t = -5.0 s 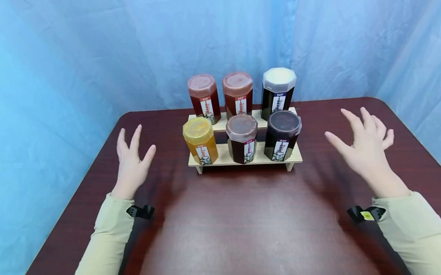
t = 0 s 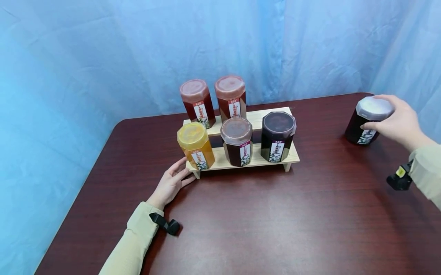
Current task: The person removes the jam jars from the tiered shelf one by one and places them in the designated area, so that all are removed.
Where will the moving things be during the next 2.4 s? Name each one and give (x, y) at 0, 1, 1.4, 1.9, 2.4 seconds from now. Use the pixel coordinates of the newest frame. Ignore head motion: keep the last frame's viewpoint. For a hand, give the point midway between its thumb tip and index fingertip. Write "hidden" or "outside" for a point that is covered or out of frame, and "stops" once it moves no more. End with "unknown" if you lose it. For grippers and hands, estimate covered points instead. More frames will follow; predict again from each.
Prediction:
right hand: (369, 109) (375, 110) (374, 111) (365, 97) (308, 72)

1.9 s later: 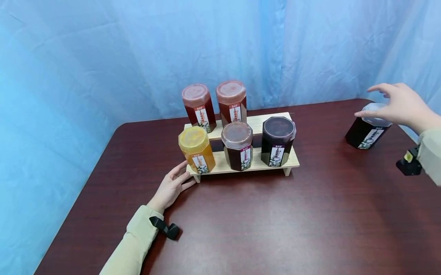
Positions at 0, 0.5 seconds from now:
right hand: (363, 103) (307, 78)

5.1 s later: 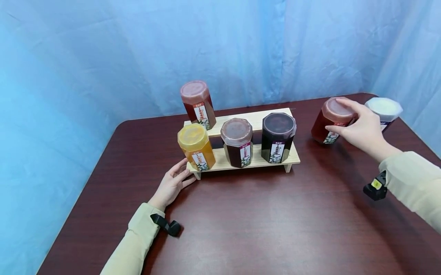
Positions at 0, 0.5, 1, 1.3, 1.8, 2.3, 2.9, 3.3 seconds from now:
orange-red jam jar: (333, 121) (337, 125) (337, 124) (337, 124) (338, 124) (339, 124) (338, 124) (336, 131)
right hand: (332, 112) (337, 117) (337, 117) (337, 117) (340, 117) (343, 117) (342, 116) (312, 98)

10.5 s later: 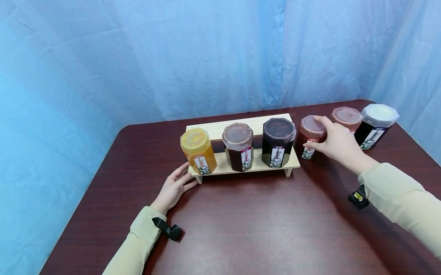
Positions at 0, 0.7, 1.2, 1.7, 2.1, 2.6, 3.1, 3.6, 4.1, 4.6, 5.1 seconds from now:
right hand: (311, 130) (312, 126) (312, 124) (313, 124) (318, 125) (317, 123) (302, 125) (286, 133) (279, 141) stops

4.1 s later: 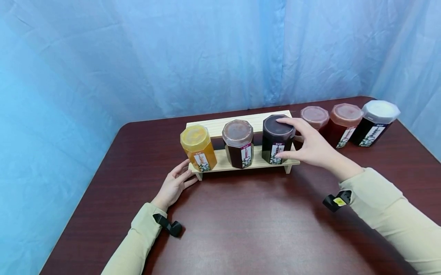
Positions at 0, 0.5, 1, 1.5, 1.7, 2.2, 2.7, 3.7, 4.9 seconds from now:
dark purple jam jar: (278, 139) (278, 139) (279, 139) (280, 139) (282, 140) (298, 144) (328, 148) (383, 158) (386, 145)
right hand: (279, 138) (280, 137) (280, 136) (281, 136) (283, 137) (299, 140) (329, 143) (384, 149) (391, 138)

